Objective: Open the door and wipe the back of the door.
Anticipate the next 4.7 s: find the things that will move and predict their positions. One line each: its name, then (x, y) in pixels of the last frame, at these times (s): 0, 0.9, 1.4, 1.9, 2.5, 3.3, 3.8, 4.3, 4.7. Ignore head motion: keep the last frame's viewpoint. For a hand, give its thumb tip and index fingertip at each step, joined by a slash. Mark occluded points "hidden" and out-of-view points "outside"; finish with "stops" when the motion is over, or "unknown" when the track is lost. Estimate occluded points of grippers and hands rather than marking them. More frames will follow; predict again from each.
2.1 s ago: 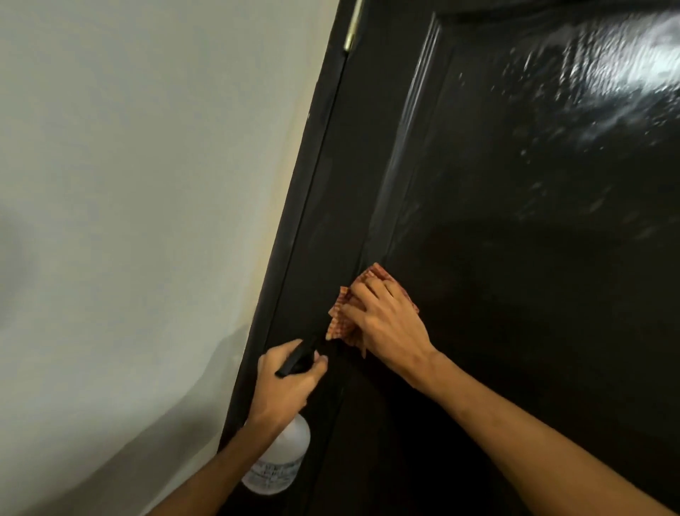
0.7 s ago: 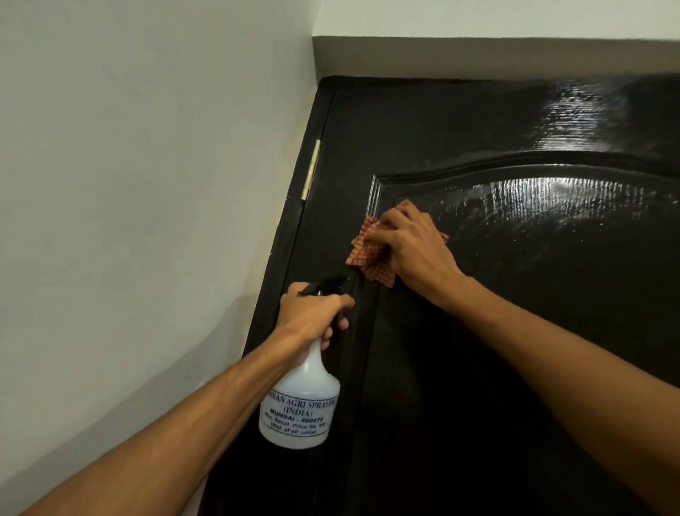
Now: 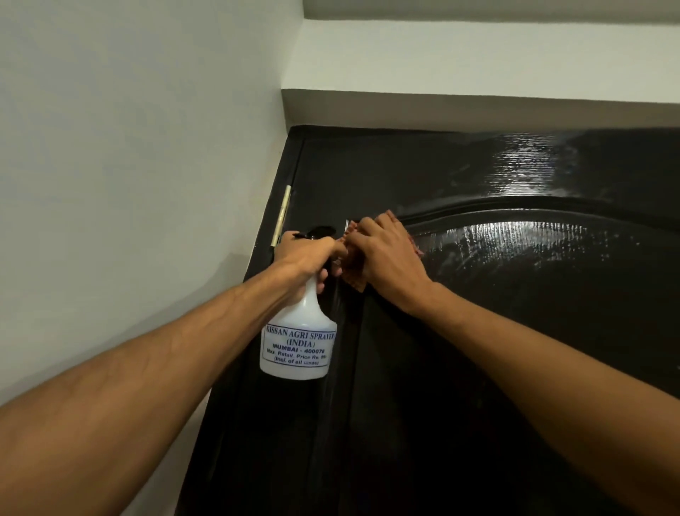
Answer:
white spray bottle with black trigger: (301, 319) (365, 301) (328, 322) (298, 336) outside outside hidden hidden hidden
red checkered cloth: (367, 247) (501, 225) (482, 233) (378, 237) (368, 352) outside outside outside outside
left hand: (345, 252)/(342, 259) (418, 240)/(411, 246) (384, 256)/(376, 265) (354, 268)/(347, 273) (346, 429)/(340, 441) outside outside outside unknown
right hand: (354, 259)/(351, 242) (520, 224)/(508, 209) (488, 217)/(479, 218) (361, 250)/(361, 235) (359, 375)/(343, 350) outside outside outside outside

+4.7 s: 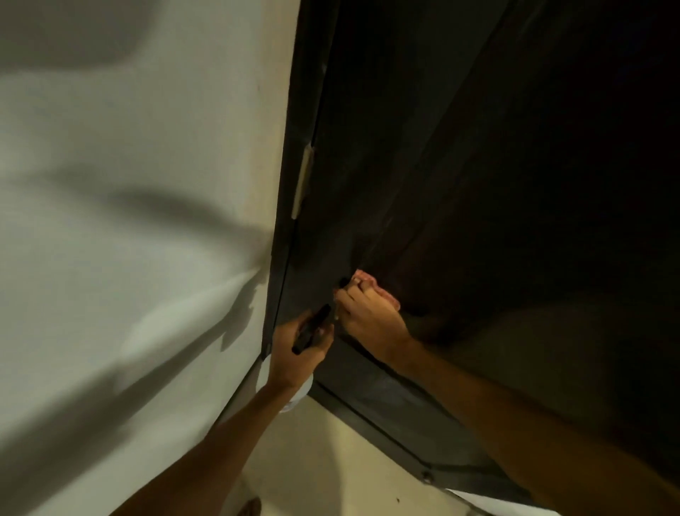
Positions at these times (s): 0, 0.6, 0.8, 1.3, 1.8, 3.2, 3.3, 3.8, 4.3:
white spray bottle with black trigger: (293, 378) (300, 398) (318, 401) (403, 444) (490, 512) (389, 437) (375, 432) (333, 407) (294, 390)
red checkered cloth: (372, 289) (375, 351) (376, 346) (534, 452) outside (489, 417) (446, 386) (409, 360) (394, 351)
left hand: (328, 329)/(328, 318) (335, 346)/(336, 339) (353, 353)/(352, 347) (450, 412)/(450, 414) (559, 499)/(544, 492) (434, 404)/(435, 402) (420, 393)/(422, 388) (375, 360)/(381, 357) (336, 341)/(340, 331)
right hand: (351, 314)/(345, 303) (388, 383)/(380, 353) (380, 370)/(381, 341) (543, 464)/(555, 453) outside (490, 419)/(489, 416) (456, 392)/(449, 392) (425, 364)/(416, 365) (406, 354)/(398, 352)

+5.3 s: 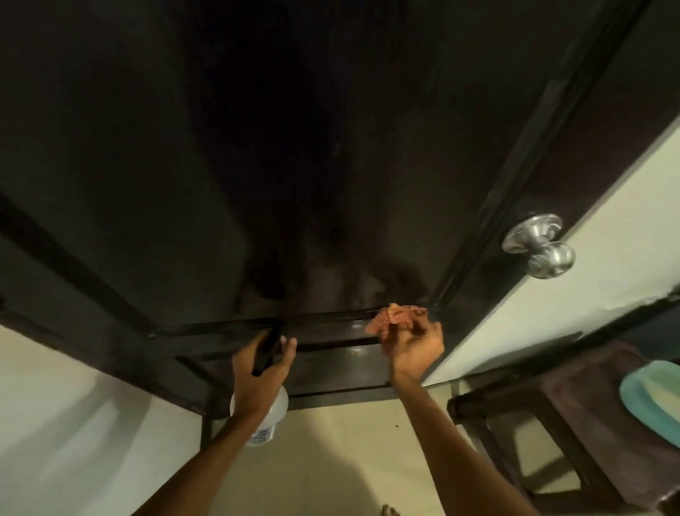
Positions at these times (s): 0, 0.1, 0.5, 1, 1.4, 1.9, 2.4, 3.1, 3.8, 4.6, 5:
white spray bottle with black trigger: (263, 404) (293, 402) (359, 394) (441, 324) (604, 217) hidden hidden hidden outside (601, 165) (543, 258)
red checkered cloth: (375, 319) (389, 317) (432, 319) (553, 217) outside hidden hidden hidden hidden outside outside
left hand: (292, 348)/(291, 345) (314, 342)/(314, 341) (384, 333)/(383, 333) (489, 229)/(469, 230) outside/(677, 56) unknown

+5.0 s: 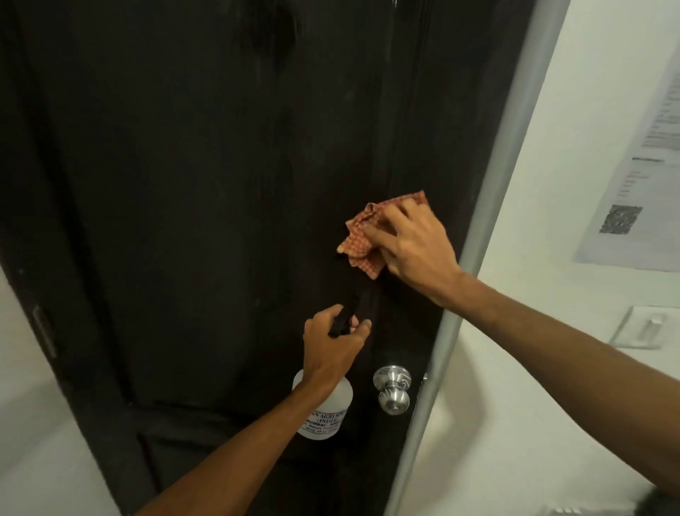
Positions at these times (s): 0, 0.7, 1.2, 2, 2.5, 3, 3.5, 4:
white spray bottle with black trigger: (325, 396) (312, 463) (298, 498) (274, 512) (304, 484) (335, 474) (323, 485) (309, 492)
red checkered cloth: (372, 232) (359, 346) (364, 330) (333, 443) (429, 414) (421, 372) (430, 376) (419, 409)
left hand: (368, 323)/(358, 331) (345, 393)/(342, 398) (338, 421)/(336, 427) (308, 451)/(308, 449) (344, 417)/(343, 421) (392, 400)/(381, 406) (375, 412)/(367, 424) (350, 415)/(346, 421)
right hand: (380, 242)/(373, 226) (358, 359)/(354, 343) (360, 345)/(356, 327) (342, 454)/(343, 434) (437, 412)/(440, 395) (435, 381)/(427, 360) (445, 382)/(441, 361) (426, 395)/(418, 376)

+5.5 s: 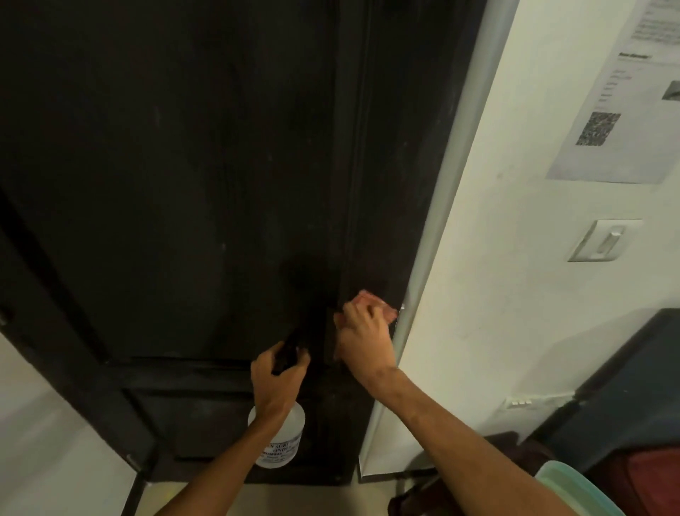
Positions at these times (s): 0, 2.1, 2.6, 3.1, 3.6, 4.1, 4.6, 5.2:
white spray bottle with black trigger: (278, 426) (287, 408) (276, 409) (264, 410) (280, 406) (258, 408) (254, 404) (276, 408)
red checkered cloth: (367, 312) (382, 322) (386, 335) (389, 349) (358, 318) (336, 343) (331, 330) (359, 318)
left hand: (306, 350)/(306, 348) (312, 338)/(310, 340) (304, 340)/(302, 345) (292, 340)/(290, 343) (305, 338)/(305, 340) (285, 339)/(283, 346) (283, 336)/(282, 339) (303, 340)/(302, 343)
right hand: (345, 342)/(343, 325) (385, 324)/(388, 307) unknown

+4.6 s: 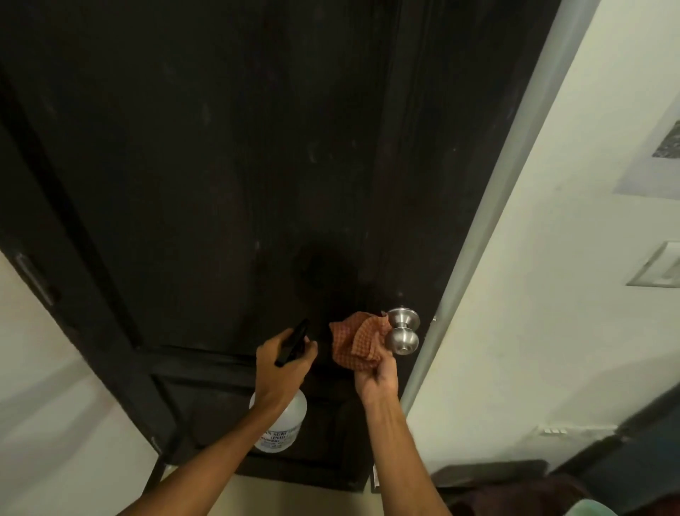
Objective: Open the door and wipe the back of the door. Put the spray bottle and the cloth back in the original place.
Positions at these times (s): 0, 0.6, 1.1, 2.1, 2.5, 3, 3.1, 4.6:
white spray bottle with black trigger: (279, 411) (301, 417) (300, 424) (251, 432) (157, 473) outside outside outside
red checkered cloth: (360, 340) (394, 332) (407, 327) (337, 363) (251, 379) outside outside outside
left hand: (312, 343)/(312, 347) (332, 349)/(331, 353) (332, 352)/(331, 355) (274, 352)/(273, 360) (164, 380)/(169, 378) outside outside outside
right hand: (375, 340)/(375, 331) (384, 341)/(374, 327) (409, 332)/(407, 319) (355, 358)/(334, 345) (270, 347)/(263, 337) outside outside outside

